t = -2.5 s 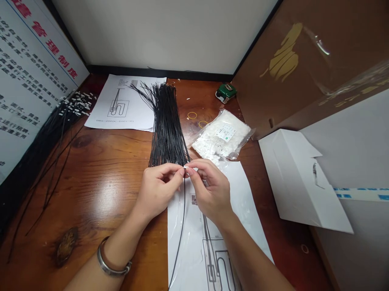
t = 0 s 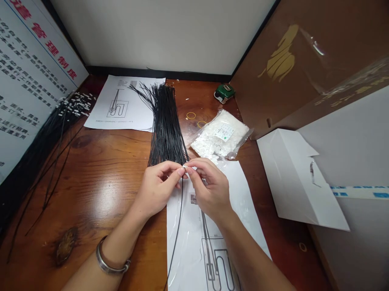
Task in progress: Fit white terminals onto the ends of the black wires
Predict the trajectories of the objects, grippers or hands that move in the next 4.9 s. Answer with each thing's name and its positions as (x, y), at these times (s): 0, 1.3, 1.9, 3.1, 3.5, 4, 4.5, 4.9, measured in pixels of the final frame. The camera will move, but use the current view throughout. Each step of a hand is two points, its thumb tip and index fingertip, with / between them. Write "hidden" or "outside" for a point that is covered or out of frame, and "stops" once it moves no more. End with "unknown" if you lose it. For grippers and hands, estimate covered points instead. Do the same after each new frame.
black wire: (177, 233) (90, 231) hidden hidden hidden hidden hidden hidden
black wire: hidden hidden hidden (181, 134) (180, 134) (180, 136) (181, 138) (183, 144)
left hand: (185, 169)/(185, 176) (106, 126)/(107, 122) (151, 142)/(152, 134) (174, 171)/(179, 169) (172, 171)/(173, 157) (173, 169)/(178, 159) (175, 171)/(178, 170) (181, 182)/(188, 181)
right hand: (189, 168)/(184, 169) (218, 152)/(217, 149) (226, 147)/(223, 147) (199, 160)/(195, 163) (186, 167)/(182, 170) (181, 174)/(176, 178) (186, 171)/(180, 161) (187, 169)/(178, 167)

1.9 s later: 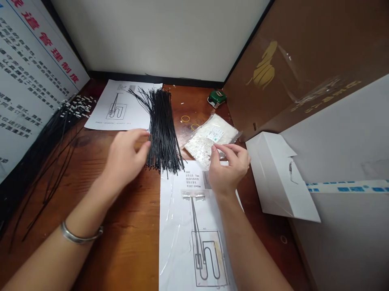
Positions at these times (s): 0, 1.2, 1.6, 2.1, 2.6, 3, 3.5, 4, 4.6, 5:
black wire: hidden (175, 135) (173, 135) (174, 138) (174, 139) (175, 145) (175, 149) (176, 150) (176, 154) (178, 179)
left hand: (147, 142)/(148, 135) (167, 169)/(172, 167) (166, 169)/(167, 156) (166, 167)/(172, 159) (168, 168)/(171, 168) (173, 178)/(179, 178) (176, 174)/(179, 171) (176, 174)/(179, 176) (174, 178)/(184, 178) (173, 176)/(182, 176)
right hand: (215, 148)/(213, 148) (191, 159)/(188, 162) (179, 165)/(175, 168) (173, 172)/(169, 175) (178, 169)/(173, 160) (179, 168)/(171, 165) (179, 170)/(169, 168) stops

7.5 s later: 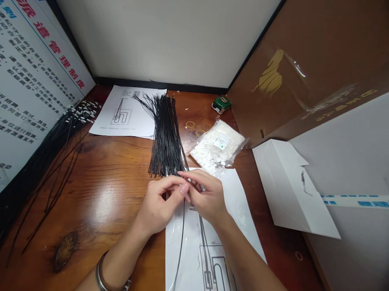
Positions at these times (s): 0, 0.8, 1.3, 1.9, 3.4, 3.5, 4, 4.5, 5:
black wire: (183, 229) (165, 234) (166, 236) (162, 239) (155, 239) (154, 239) (154, 241) (149, 242) (148, 243)
left hand: (188, 185)/(191, 197) (187, 185)/(189, 203) (186, 185)/(188, 205) (185, 182)/(187, 194) (183, 176)/(184, 182) (182, 176)/(184, 183) (184, 177)/(186, 184) (183, 176)/(184, 182) (183, 175)/(184, 182)
right hand: (185, 178)/(177, 175) (184, 179)/(175, 175) (186, 175)/(180, 167) (186, 178)/(176, 174) (185, 175)/(185, 171) stops

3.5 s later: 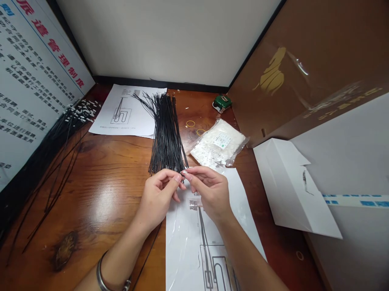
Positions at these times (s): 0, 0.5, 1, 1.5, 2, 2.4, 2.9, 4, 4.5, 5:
black wire: (154, 238) (154, 240) (149, 242) stops

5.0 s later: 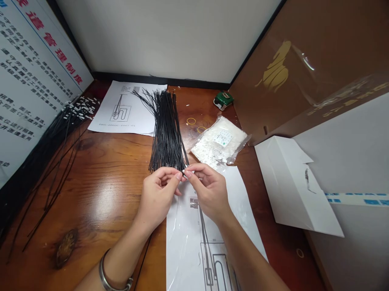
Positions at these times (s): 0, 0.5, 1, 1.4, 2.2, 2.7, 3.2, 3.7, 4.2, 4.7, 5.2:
black wire: (149, 242) (149, 243) (151, 243) (149, 243) (167, 234) (89, 216) hidden hidden hidden hidden hidden
small white terminal: (184, 171) (183, 173) (183, 174) (184, 171) (218, 157) (166, 112) hidden hidden hidden hidden hidden
small white terminal: hidden hidden hidden hidden hidden hidden hidden hidden (216, 157) (207, 159) hidden
left hand: (183, 174)/(182, 176) (184, 175)/(183, 178) (184, 176)/(183, 179) (183, 173)/(183, 176) (195, 191)/(199, 189) (106, 139)/(119, 138) (76, 142)/(94, 139) (176, 169)/(180, 165) (194, 191)/(197, 183) (192, 189)/(190, 194) (188, 192)/(190, 195)
right hand: (186, 172)/(185, 172) (185, 173)/(186, 176) (185, 174)/(186, 177) (184, 175)/(182, 171) (224, 157)/(220, 157) (222, 159)/(219, 157) (218, 160)/(219, 155) (217, 159)/(217, 156) (219, 159)/(216, 159) (210, 159)/(207, 160) (198, 164)/(198, 167)

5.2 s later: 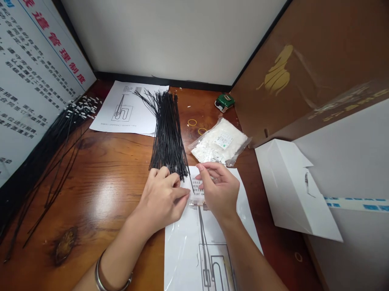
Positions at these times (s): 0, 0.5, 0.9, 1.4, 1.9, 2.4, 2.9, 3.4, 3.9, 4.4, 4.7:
black wire: (184, 150) (184, 149) (183, 148) (183, 149) (184, 156) (180, 183) (187, 211) (179, 217) (181, 227) (178, 230) (176, 234)
left hand: (187, 193)/(189, 196) (189, 191)/(193, 189) (189, 189)/(192, 185) (191, 191)/(194, 186) (192, 193)/(200, 189) (176, 174)/(186, 173) (187, 186)/(194, 200) (181, 178)/(187, 186) (188, 188)/(194, 193) (175, 173)/(188, 181) (178, 178)/(184, 197)
right hand: (198, 165)/(198, 168) (202, 165)/(202, 166) (202, 165)/(201, 168) (205, 161)/(205, 165) (200, 163)/(199, 167) (187, 177)/(187, 181) (191, 170)/(191, 175) (186, 179)/(187, 184) (194, 169)/(195, 172) (182, 178)/(183, 183) (188, 171)/(190, 172)

